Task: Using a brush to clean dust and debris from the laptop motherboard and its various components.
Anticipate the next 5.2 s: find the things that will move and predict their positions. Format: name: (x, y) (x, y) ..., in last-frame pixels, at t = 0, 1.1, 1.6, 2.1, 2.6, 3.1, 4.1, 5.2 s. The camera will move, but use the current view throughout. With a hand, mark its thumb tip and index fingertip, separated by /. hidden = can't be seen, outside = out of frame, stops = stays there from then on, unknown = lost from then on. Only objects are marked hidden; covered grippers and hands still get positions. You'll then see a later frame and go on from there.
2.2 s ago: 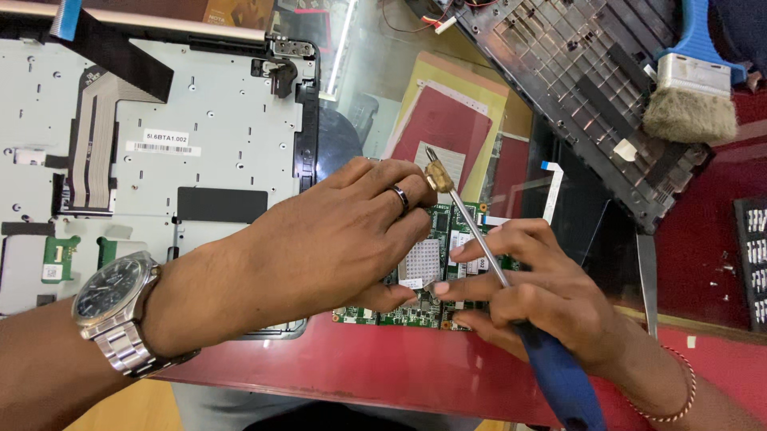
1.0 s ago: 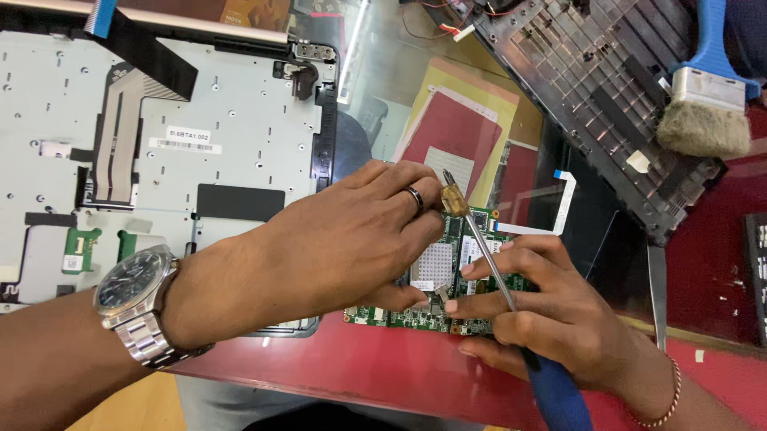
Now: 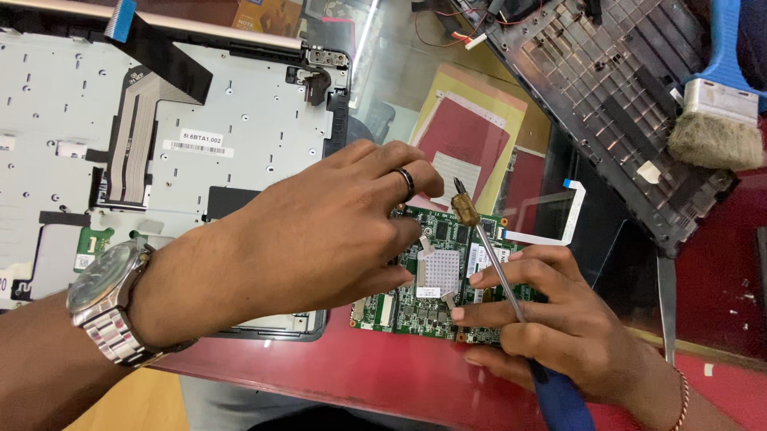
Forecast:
blue-handled screwdriver: (538, 365) (536, 370) (536, 369) (540, 368) (535, 361) (535, 362) (536, 363) (682, 224)
left hand: (405, 285)/(390, 243) (410, 293)/(403, 236) (411, 293)/(401, 236) (411, 295)/(402, 236) (413, 298)/(408, 236) (414, 297)/(410, 236) (412, 297)/(416, 233) outside
right hand: (463, 356)/(498, 346) (461, 358)/(493, 346) (461, 361)/(495, 347) (464, 361)/(501, 347) (463, 354)/(510, 342) (464, 355)/(511, 343) (464, 356)/(511, 343) (598, 202)/(631, 161)

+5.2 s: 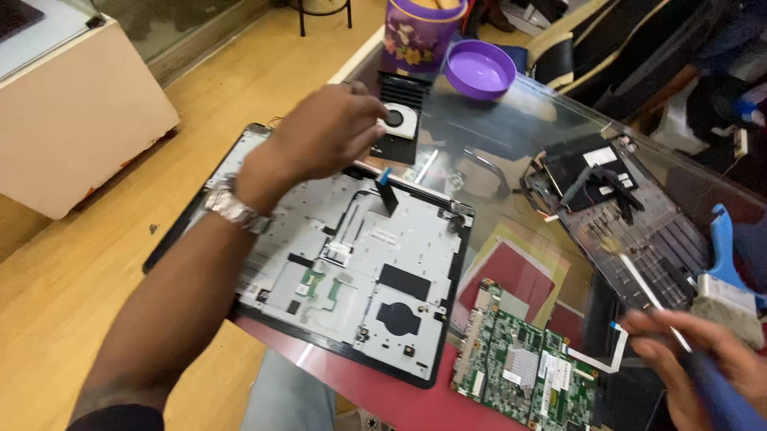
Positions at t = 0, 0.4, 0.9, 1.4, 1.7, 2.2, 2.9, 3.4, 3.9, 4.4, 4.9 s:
blue-handled screwdriver: (693, 359) (527, 142) (446, 158) (449, 151) (454, 152) (462, 148) (506, 147) (750, 345) (747, 349) (741, 350) (732, 361)
tiny screw: hidden hidden hidden hidden hidden hidden hidden hidden (589, 314) (581, 312) (554, 320)
left hand: (387, 132)/(388, 124) (361, 136)/(368, 138) (353, 144)/(369, 130) (361, 145)/(367, 147) (376, 153)/(379, 145) (374, 142)/(378, 141) (367, 128)/(372, 129) (436, 128)/(422, 128) (462, 169)/(465, 168) (495, 217)/(506, 208) (555, 342)/(566, 327)
right hand: (635, 335)/(655, 312) (503, 136)/(484, 139) (425, 149)/(415, 155) (427, 144)/(414, 149) (435, 143)/(420, 148) (443, 140)/(427, 145) (488, 139)/(469, 142) (723, 323)/(683, 312) (731, 337)/(707, 338) (727, 339)/(700, 339) (719, 355)/(676, 342)

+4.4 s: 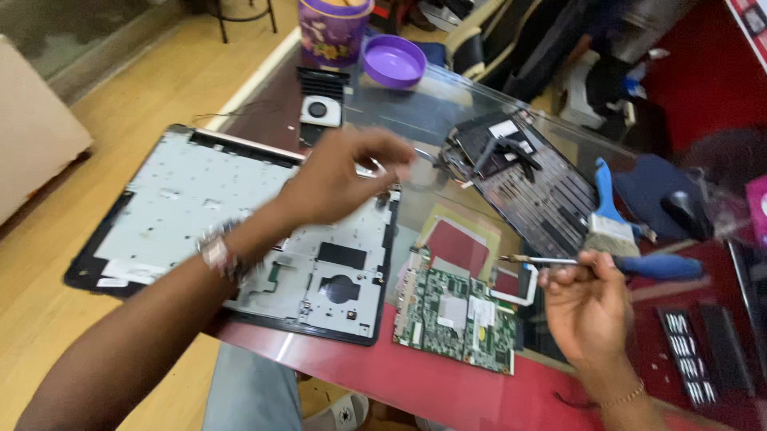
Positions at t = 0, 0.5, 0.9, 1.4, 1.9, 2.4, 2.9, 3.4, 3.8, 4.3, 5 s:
blue-handled screwdriver: (614, 263) (611, 274) (602, 278) (616, 293) (653, 321) (645, 325) (640, 331) (624, 323) (620, 308) (569, 256) (563, 252)
tiny screw: (500, 257) (479, 268) (488, 273) (490, 281) (492, 290) (491, 292) (486, 290) (488, 283) (484, 281) hidden hidden
left hand: (410, 176)/(419, 168) (474, 279)/(482, 266) (479, 276)/(490, 272) (469, 289)/(479, 290) (482, 297)/(494, 291) (479, 294)/(487, 290) (479, 292)/(485, 289) (477, 289)/(483, 287) (482, 283)/(488, 275) (453, 304)/(451, 277) (427, 374)/(454, 312)
right hand: (604, 257)/(585, 260) (602, 272)/(571, 268) (594, 273)/(563, 271) (603, 290)/(571, 291) (641, 318)/(603, 318) (631, 322)/(595, 318) (616, 325)/(588, 322) (597, 320)/(569, 317) (600, 306)/(574, 301) (548, 256)/(528, 268) (542, 251)/(523, 262)

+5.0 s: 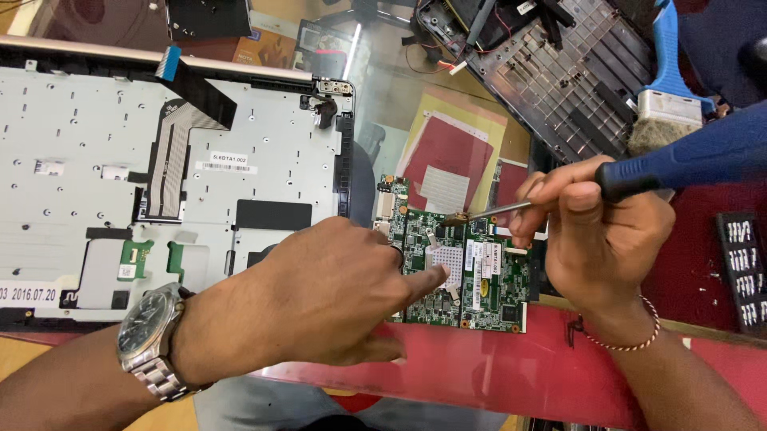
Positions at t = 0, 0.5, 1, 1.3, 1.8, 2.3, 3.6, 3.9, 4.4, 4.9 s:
blue-handled screwdriver: (614, 181) (590, 183) (581, 181) (577, 182) (564, 195) (538, 171) (514, 179) (527, 179) (593, 177) (643, 180)
left hand: (404, 363)/(439, 270) (402, 356)/(444, 265) (402, 355)/(444, 266) (403, 357)/(445, 264) (402, 356)/(447, 263) (401, 355)/(440, 264) (401, 357)/(440, 264) (402, 358)/(443, 265) (404, 353)/(439, 268) (421, 380)/(445, 292)
right hand: (578, 188)/(540, 195) (550, 189)/(519, 201) (542, 190)/(514, 204) (540, 188)/(513, 203) (518, 202)/(505, 208) (491, 192)/(482, 192) (459, 217)/(467, 201) (468, 216)/(486, 198) (506, 197)/(535, 184) (546, 189)/(589, 182)

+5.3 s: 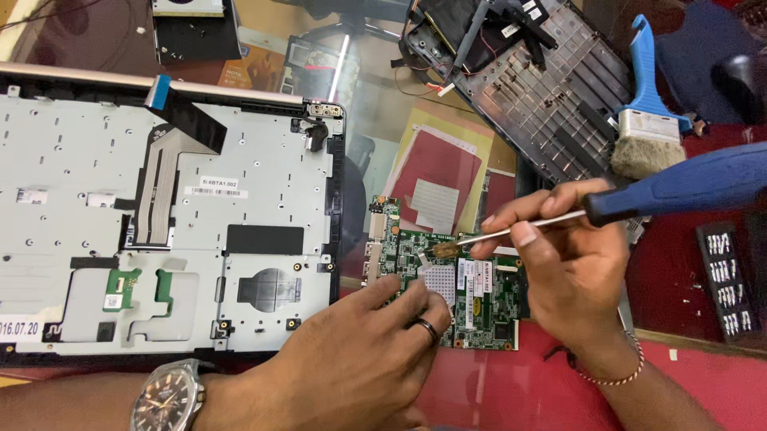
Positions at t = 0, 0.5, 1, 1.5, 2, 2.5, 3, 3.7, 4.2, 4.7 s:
blue-handled screwdriver: (602, 207) (601, 208) (596, 207) (600, 184) (616, 193) (639, 207) (684, 279) (679, 312) (653, 249) (557, 213)
left hand: (436, 427)/(419, 321) (437, 421)/(425, 312) (431, 424)/(434, 313) (417, 261)/(425, 223) (445, 286)/(448, 272) (438, 279)/(443, 267) (442, 275)/(446, 265) (436, 269)/(446, 247) (454, 322)/(443, 283) (442, 347)/(453, 313)
right hand: (524, 223)/(552, 215) (524, 226)/(548, 218) (521, 225)/(546, 218) (529, 202)/(538, 205) (551, 210)/(565, 201) (557, 223)/(583, 212) (569, 265)/(624, 257) (562, 290)/(617, 278) (555, 247)/(602, 240) (481, 226)/(499, 223)

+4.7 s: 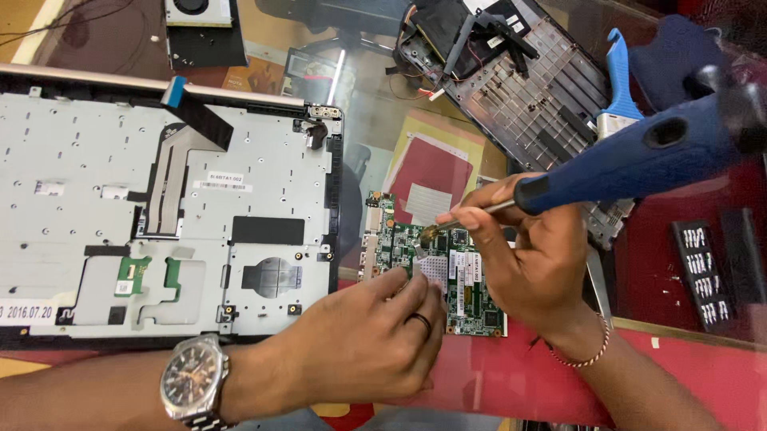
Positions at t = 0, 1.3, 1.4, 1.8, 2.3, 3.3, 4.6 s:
blue-handled screwdriver: (533, 195) (576, 186) (567, 186) (556, 188) (548, 189) (537, 192) (534, 193)
left hand: (434, 322)/(443, 293) (447, 387)/(440, 284) (451, 383)/(441, 285) (451, 350)/(437, 279) (455, 355)/(439, 279) (453, 354)/(440, 278) (452, 376)/(440, 281)
right hand: (467, 208)/(484, 207) (501, 203)/(527, 191) (497, 202)/(520, 196) (488, 207)/(515, 194) (482, 207)/(513, 199) (475, 207)/(495, 204) (474, 208)/(495, 205)

